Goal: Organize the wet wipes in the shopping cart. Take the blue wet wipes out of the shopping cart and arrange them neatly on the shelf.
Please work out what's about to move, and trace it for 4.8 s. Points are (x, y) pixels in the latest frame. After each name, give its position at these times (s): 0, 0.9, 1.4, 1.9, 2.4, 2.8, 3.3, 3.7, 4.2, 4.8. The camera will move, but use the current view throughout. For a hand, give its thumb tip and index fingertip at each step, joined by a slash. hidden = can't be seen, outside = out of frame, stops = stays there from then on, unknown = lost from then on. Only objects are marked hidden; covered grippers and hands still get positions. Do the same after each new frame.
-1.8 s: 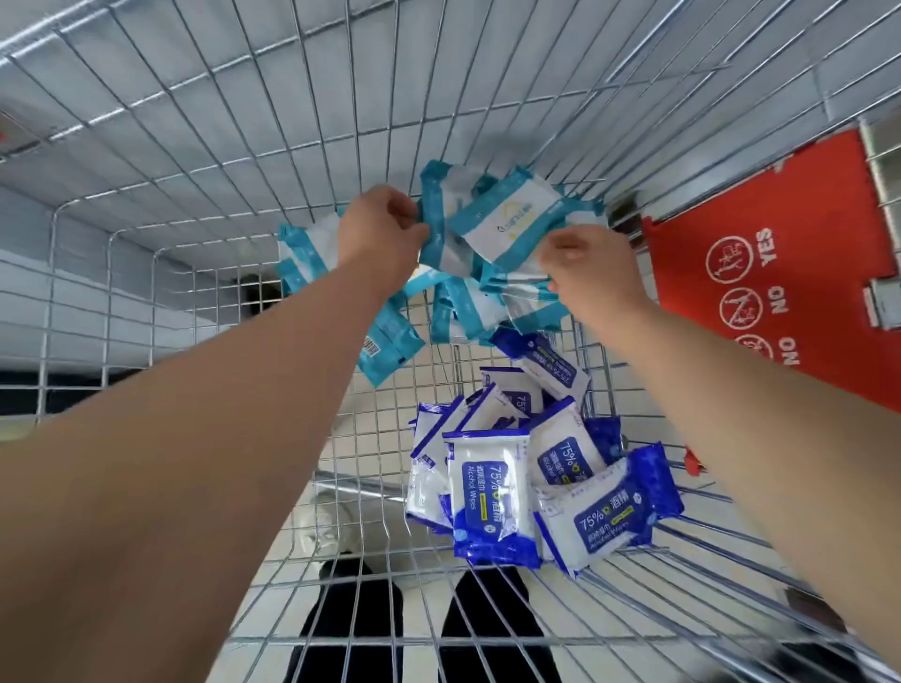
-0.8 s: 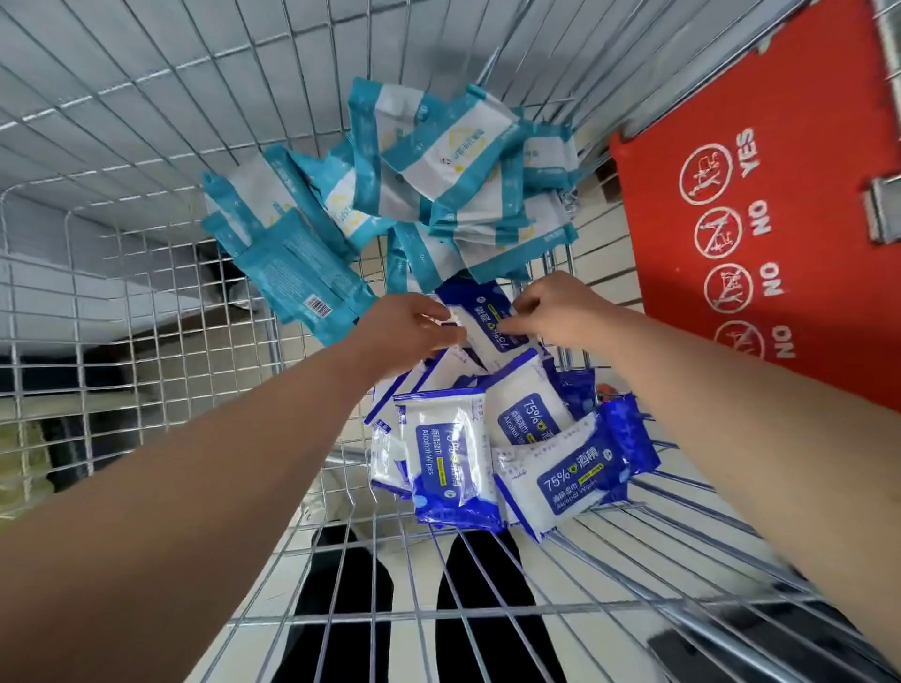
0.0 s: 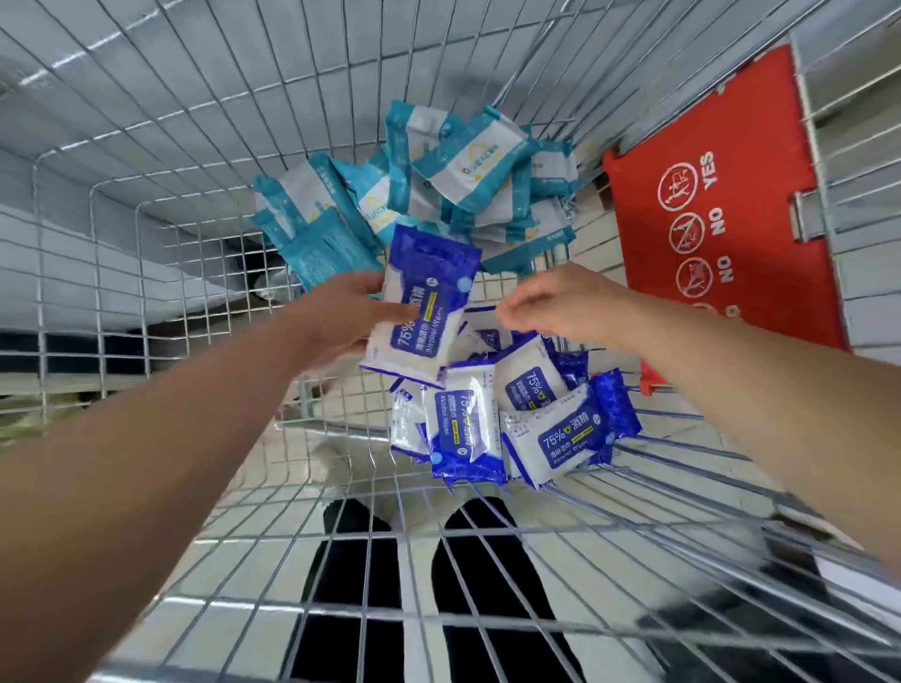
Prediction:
blue and white alcohol wipes pack: (422, 304) (385, 298) (368, 303) hidden hidden hidden hidden hidden hidden hidden
blue and white alcohol wipes pack: (465, 425) (455, 344) (487, 316) (435, 339) (434, 326) (428, 327) outside hidden hidden hidden
blue and white alcohol wipes pack: (529, 380) (529, 380) (529, 380) (530, 379) (555, 388) (551, 431) (379, 69) hidden hidden hidden
left hand: (418, 318)/(422, 300) (392, 331)/(396, 310) (355, 293)/(363, 254) (419, 336)/(415, 304) (412, 326)/(416, 298) (402, 326)/(407, 297) unknown
right hand: (497, 317)/(495, 312) (466, 373)/(469, 356) (515, 313)/(514, 284) (562, 419)/(546, 377) (562, 388)/(562, 369) (546, 427)/(541, 403) (380, 2)/outside unknown

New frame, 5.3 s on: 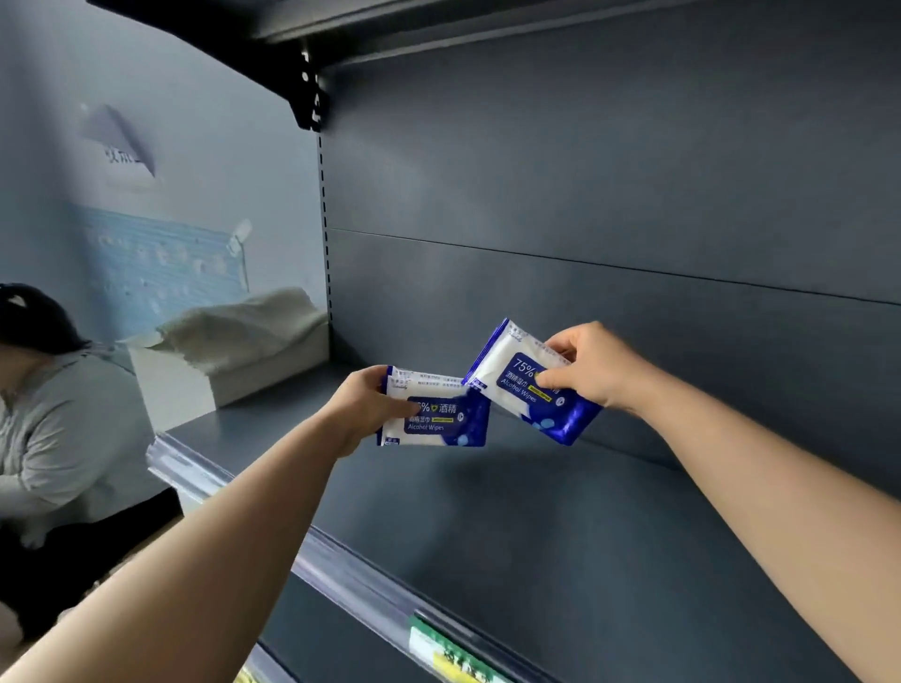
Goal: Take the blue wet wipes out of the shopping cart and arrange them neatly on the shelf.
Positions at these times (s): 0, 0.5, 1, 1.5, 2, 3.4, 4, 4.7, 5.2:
blue and white alcohol wipes pack: (435, 408) (430, 381) (433, 374) (435, 356) (440, 353) hidden hidden hidden hidden
blue and white alcohol wipes pack: (532, 383) (484, 371) (461, 376) (445, 386) (429, 385) hidden hidden hidden hidden
left hand: (420, 413)/(414, 385) (407, 378)/(413, 355) (406, 381)/(403, 371) (420, 385)/(410, 360) (409, 386)/(411, 371) unknown
right hand: (537, 382)/(532, 368) (493, 374)/(490, 364) (474, 381)/(470, 370) (451, 387)/(483, 355) (442, 400)/(476, 383) unknown

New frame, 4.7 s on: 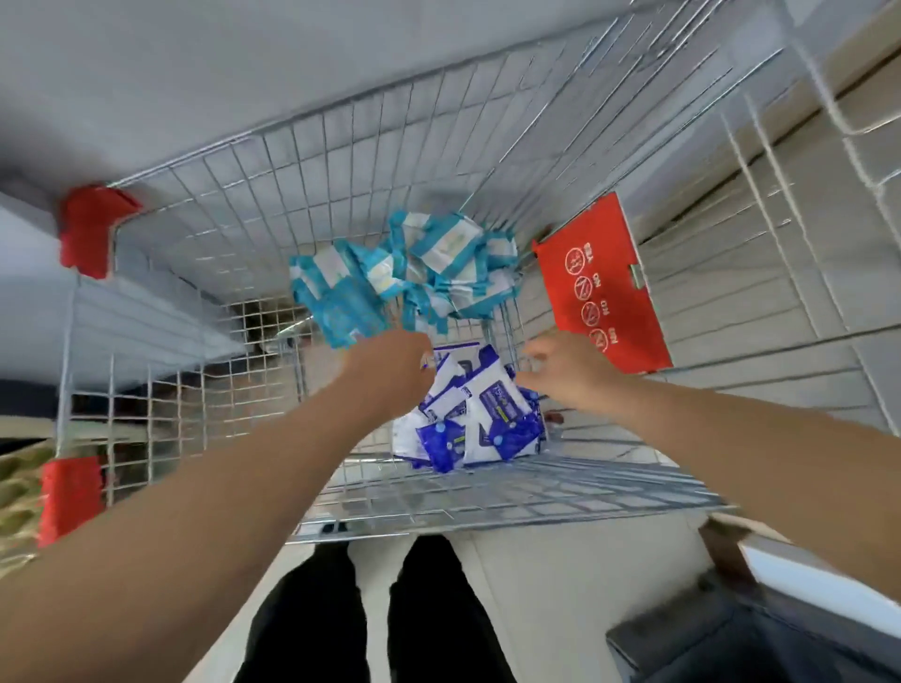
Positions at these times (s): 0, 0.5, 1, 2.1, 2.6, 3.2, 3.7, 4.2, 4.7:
bunch of blue and white wipes packs: (500, 400) (496, 398) (496, 398) (494, 424) (530, 356) (537, 355) (531, 361) (530, 342) outside
bunch of blue and white wipes packs: (445, 438) (445, 438) (449, 435) (428, 420) (428, 420) (445, 408) (458, 419) (456, 400) (170, 201)
left hand: (432, 359)/(429, 347) (443, 414)/(440, 397) (437, 415)/(437, 417) (416, 408)/(405, 398) (424, 407)/(417, 396) (447, 404)/(458, 357) (449, 420)/(452, 373) (447, 380)/(435, 363) (113, 174)/(106, 153)
right hand: (516, 378)/(527, 364) (500, 413)/(520, 385) (507, 401)/(512, 393) (500, 424)/(484, 390) (536, 359)/(541, 346) (540, 351)/(546, 337) (535, 362)/(539, 355) (536, 344)/(538, 337) outside

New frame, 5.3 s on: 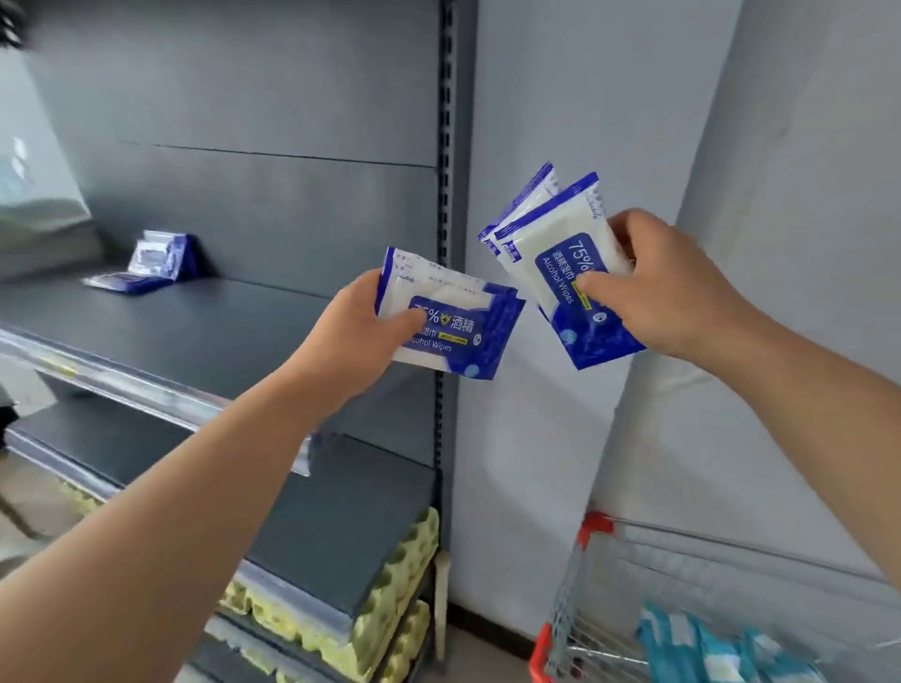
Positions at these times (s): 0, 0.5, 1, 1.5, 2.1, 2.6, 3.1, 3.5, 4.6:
bunch of blue and white wipes packs: (567, 272) (124, 208) (113, 218) (86, 215) (55, 217) (87, 247) (92, 253) (86, 256) (29, 260)
bunch of blue and white wipes packs: (448, 317) (72, 273) (60, 263) (90, 262) (97, 254) (85, 243) (94, 231) (90, 231) (39, 242)
left hand: (420, 307)/(423, 292) (54, 267)/(60, 259) (50, 261)/(55, 256) (106, 261)/(108, 265) (127, 261)/(126, 256) (117, 245)/(131, 235) (112, 273)/(143, 256) (114, 276)/(136, 259) (151, 315)/(181, 321)
right hand: (581, 268)/(588, 241) (177, 212)/(180, 190) (148, 225)/(153, 210) (156, 231)/(166, 223) (137, 244)/(141, 230) (134, 265)/(153, 248) (130, 273)/(168, 265) (125, 272)/(164, 266) (164, 324)/(212, 306)

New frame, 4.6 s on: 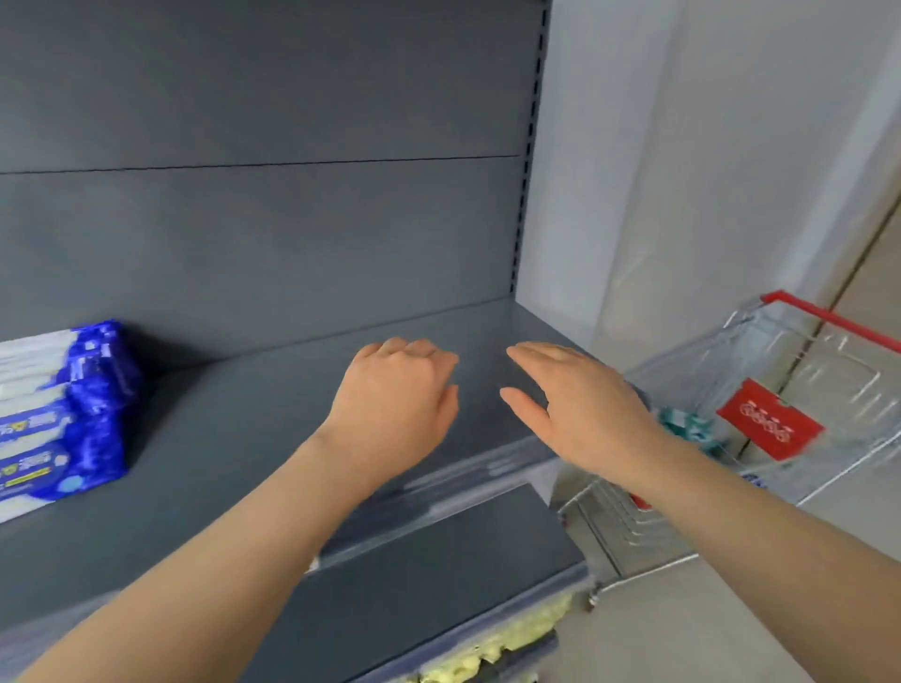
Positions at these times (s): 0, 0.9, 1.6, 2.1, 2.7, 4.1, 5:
bunch of blue and white wipes packs: hidden (725, 481) (725, 481) (728, 488) (707, 482) (693, 463) (723, 292)
blue and white alcohol wipes pack: hidden hidden (772, 452) (752, 494) (754, 482) (746, 469) (751, 257)
left hand: (445, 390)/(433, 389) (780, 377)/(766, 377) (724, 430)/(715, 429) (723, 487)/(711, 474) (698, 478)/(688, 477) (689, 461)/(676, 457) (703, 295)/(694, 281)
right hand: (501, 382)/(506, 342) (842, 369)/(842, 373) (765, 428)/(764, 431) (749, 488)/(732, 477) (751, 468)/(750, 466) (745, 464)/(747, 461) (737, 255)/(728, 253)

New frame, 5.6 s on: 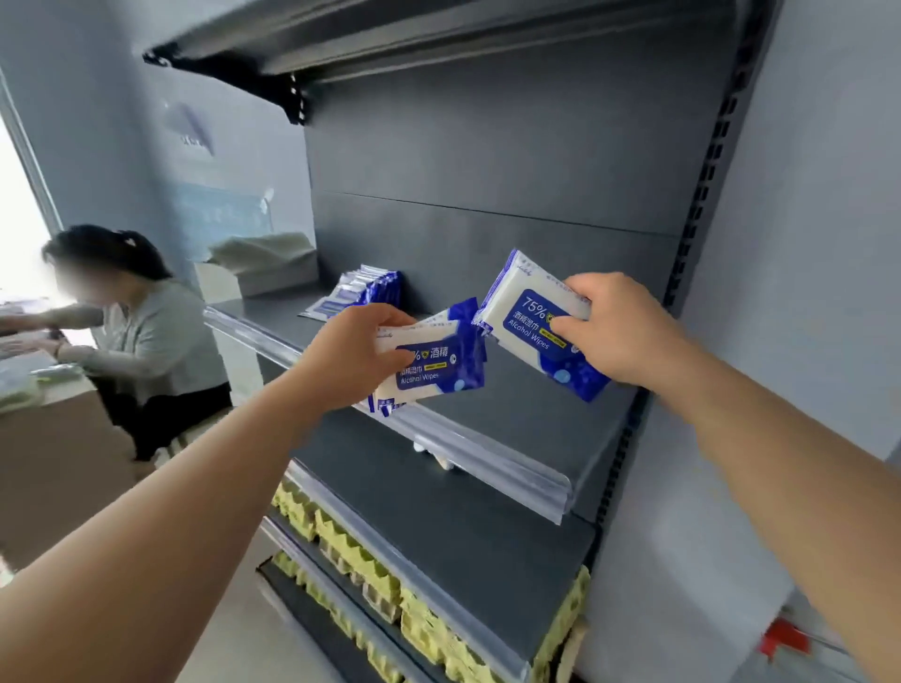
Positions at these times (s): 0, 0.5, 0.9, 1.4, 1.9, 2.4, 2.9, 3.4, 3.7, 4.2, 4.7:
bunch of blue and white wipes packs: (425, 359) (322, 303) (319, 302) (337, 311) (340, 295) (327, 289) (339, 281) (335, 287) (329, 296) (329, 296) hidden
blue and white alcohol wipes pack: (546, 325) (405, 270) (375, 268) (358, 275) (350, 287) (340, 303) (328, 306) (319, 310) (315, 319) (315, 319) hidden
left hand: (408, 352)/(416, 324) (308, 296)/(309, 277) (313, 292)/(312, 278) (324, 308)/(333, 293) (333, 296)/(338, 274) (327, 286)/(325, 288) (322, 305)/(329, 283) (315, 303)/(326, 283) (318, 282)/(332, 269) (382, 349)/(401, 349) (684, 598)/(703, 593)
right hand: (554, 318)/(554, 318) (416, 266)/(415, 268) (386, 266)/(386, 267) (372, 273)/(375, 275) (360, 288)/(359, 283) (339, 303)/(364, 284) (325, 300)/(360, 287) (323, 302)/(353, 290) (327, 293)/(350, 292) (400, 372)/(436, 358) outside

